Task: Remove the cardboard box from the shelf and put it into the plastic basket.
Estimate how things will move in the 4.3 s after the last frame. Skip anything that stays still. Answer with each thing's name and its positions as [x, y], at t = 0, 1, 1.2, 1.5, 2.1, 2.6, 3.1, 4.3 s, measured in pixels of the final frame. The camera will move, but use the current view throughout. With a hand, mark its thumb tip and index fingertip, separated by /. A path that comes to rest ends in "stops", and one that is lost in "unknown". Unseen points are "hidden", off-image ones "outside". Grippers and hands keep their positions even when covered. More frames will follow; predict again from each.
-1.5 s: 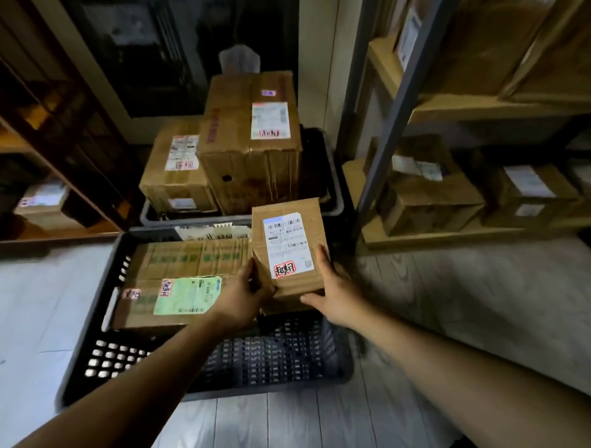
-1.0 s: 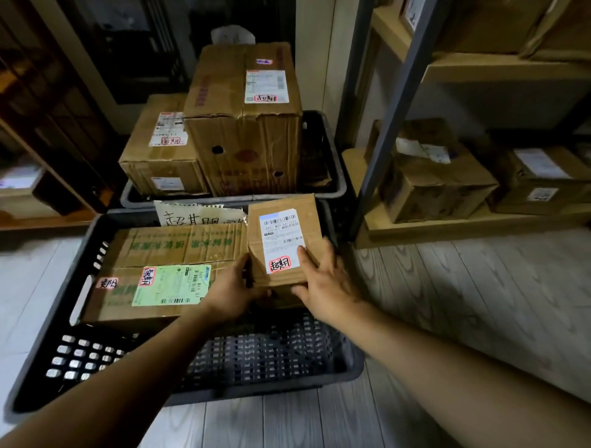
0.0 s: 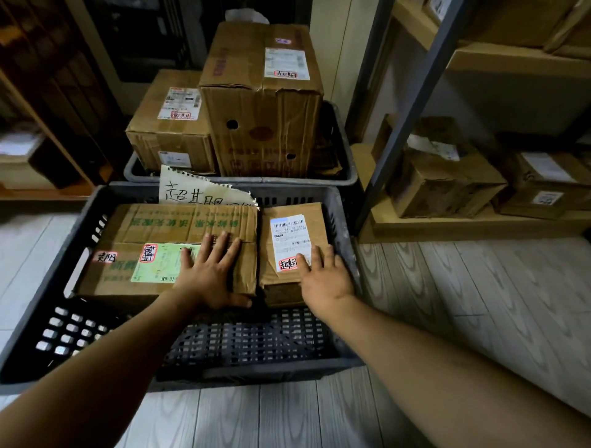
left hand: [256, 304]/[236, 234] [214, 228]/[185, 180] [186, 63]/[146, 27] unknown
right hand: [308, 272]/[301, 248] [308, 234]/[318, 204] [359, 102]/[373, 92] unknown

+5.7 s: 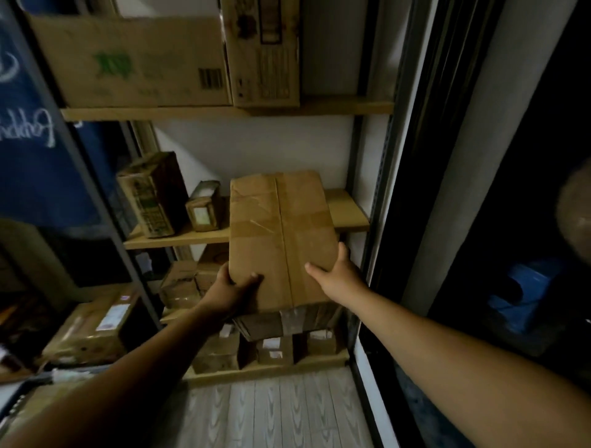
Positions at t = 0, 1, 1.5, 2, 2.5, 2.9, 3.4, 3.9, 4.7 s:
large fruit carton with red lettering: [282, 249] [200, 200] [197, 189] [185, 187] [193, 194] [202, 208] [212, 227] [202, 221] [213, 230]
left hand: [263, 270]/[239, 260] [109, 213]/[141, 240] [110, 195]/[140, 220] [119, 212]/[98, 189] [109, 221]/[90, 195] [147, 218]/[156, 222] [152, 251]/[148, 224] [139, 243]/[114, 218] [177, 238]/[163, 210]
right hand: [308, 261]/[342, 241] [257, 203]/[284, 179] [250, 194]/[282, 169] [257, 189]/[256, 181] [257, 202]/[291, 206] [224, 238]/[289, 218] [258, 239]/[272, 217] [252, 211]/[247, 232] [233, 257]/[302, 228]

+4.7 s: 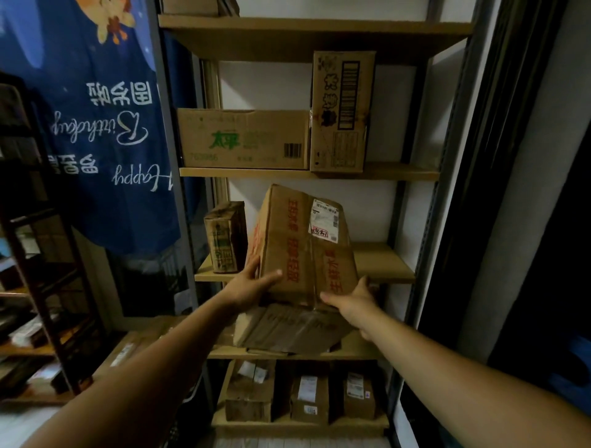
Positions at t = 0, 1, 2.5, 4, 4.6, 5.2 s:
large fruit carton with red lettering: [298, 268] [301, 249] outside [24, 335] [56, 355] [100, 409]
left hand: [287, 269]/[267, 249] [269, 324]/[249, 267] outside outside outside [35, 410]/[40, 392]
right hand: [316, 291]/[368, 273] [337, 320]/[366, 286] outside/[8, 338] [43, 287]/[78, 275] [56, 342]/[70, 338] [97, 413]/[113, 407]

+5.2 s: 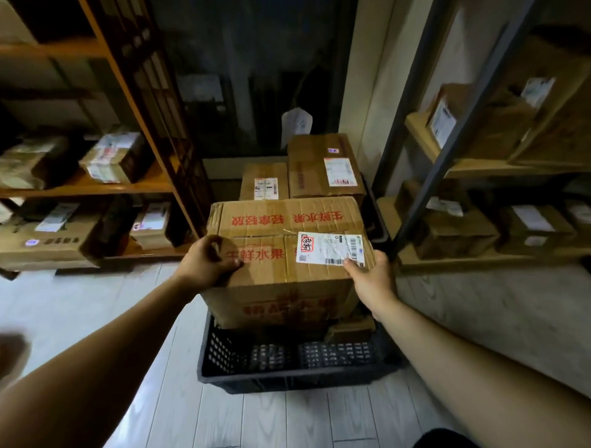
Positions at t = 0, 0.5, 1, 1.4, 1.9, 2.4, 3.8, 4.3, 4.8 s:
left hand: [244, 262]/[226, 238] [243, 266]/[237, 242] [248, 252]/[233, 227] [265, 157]/[246, 139] unknown
right hand: [345, 260]/[358, 251] [325, 267]/[330, 248] [329, 254]/[339, 239] [408, 175]/[423, 176] unknown

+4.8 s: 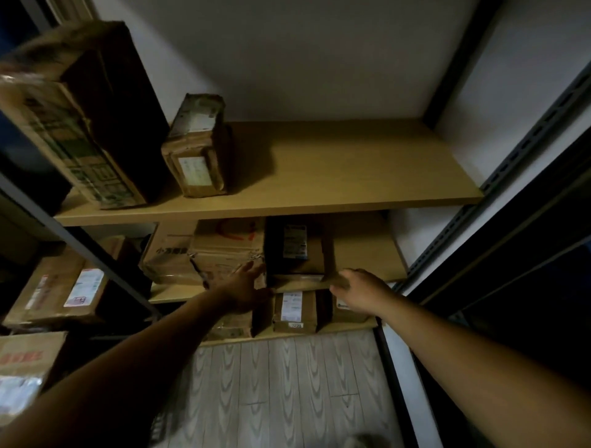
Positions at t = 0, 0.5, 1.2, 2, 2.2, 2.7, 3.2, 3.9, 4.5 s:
flat cardboard box with white and blue label: [299, 249] [305, 252] [314, 244] [323, 266] [317, 274] stops
cardboard box marked 6840: [229, 251] [229, 251] [229, 251] [229, 251] [229, 251] [239, 253] [257, 249] [247, 258] [242, 242]
left hand: [276, 287]/[266, 256] [298, 270]/[293, 253] [301, 270]/[290, 255] [309, 269]/[299, 249] [290, 268]/[287, 245] [226, 255]/[196, 237] [239, 257]/[235, 239] [210, 259]/[208, 254] [218, 282]/[197, 260]
right hand: [329, 284]/[338, 267] [324, 267]/[332, 254] [338, 266]/[343, 250] [331, 254]/[344, 240] [299, 252]/[308, 230] [254, 257]/[253, 243] [280, 259]/[286, 248] [260, 251]/[278, 232] [273, 272]/[282, 254]

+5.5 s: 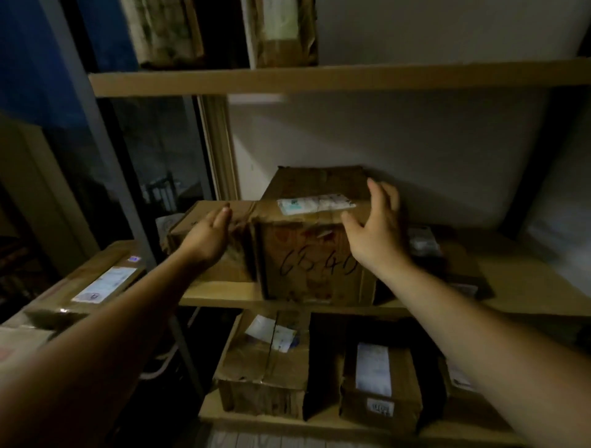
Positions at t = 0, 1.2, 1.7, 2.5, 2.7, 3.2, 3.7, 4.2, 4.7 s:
small square taped cardboard box with black lettering: [214, 240] [211, 239] [206, 245] [203, 245] [203, 244] [194, 231] [185, 243] [193, 226] [199, 256]
left hand: [228, 206]/[228, 203] [194, 245]/[186, 224] [172, 251]/[162, 227] [154, 254]/[152, 238] [150, 246]/[148, 236] [137, 243]/[139, 226] [167, 256]/[171, 242] [164, 267]/[142, 219] [180, 243]/[181, 222]
right hand: [345, 208]/[369, 175] [226, 242]/[257, 226] [227, 261]/[259, 226] [229, 254]/[245, 236] [233, 255]/[245, 238] [220, 264]/[266, 218] [203, 239]/[211, 245] [214, 262]/[227, 240] [205, 244]/[231, 210]

